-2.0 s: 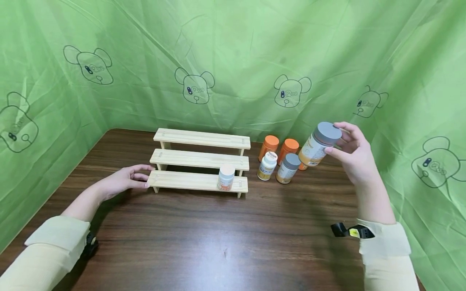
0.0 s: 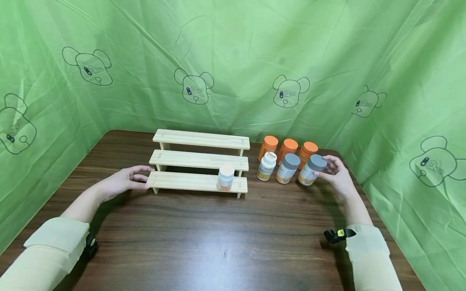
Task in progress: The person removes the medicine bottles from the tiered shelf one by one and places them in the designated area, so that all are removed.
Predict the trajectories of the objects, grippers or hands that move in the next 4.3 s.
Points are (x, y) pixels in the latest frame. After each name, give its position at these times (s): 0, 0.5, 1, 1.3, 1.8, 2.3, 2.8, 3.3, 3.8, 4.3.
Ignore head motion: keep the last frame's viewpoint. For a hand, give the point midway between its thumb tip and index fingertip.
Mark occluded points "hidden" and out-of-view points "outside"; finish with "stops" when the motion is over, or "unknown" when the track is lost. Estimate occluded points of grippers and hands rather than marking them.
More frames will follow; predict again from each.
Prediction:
right hand: (321, 166) (316, 168) (317, 169) (317, 168) (320, 162) (324, 153) (320, 145) (304, 144) (280, 149) (255, 154)

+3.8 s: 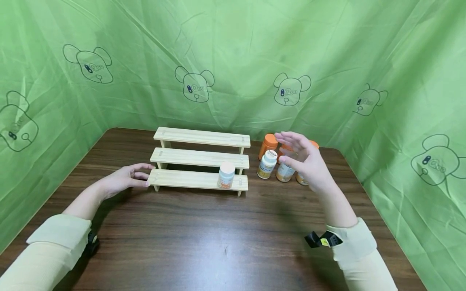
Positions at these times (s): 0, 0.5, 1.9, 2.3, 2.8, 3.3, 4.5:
small white bottle with pale pink cap: (226, 175) (226, 175) (226, 175) (226, 175) (228, 176) (244, 173) (270, 182)
right hand: (281, 146) (256, 151) (225, 170) (224, 170) (226, 170) (244, 167) (271, 176)

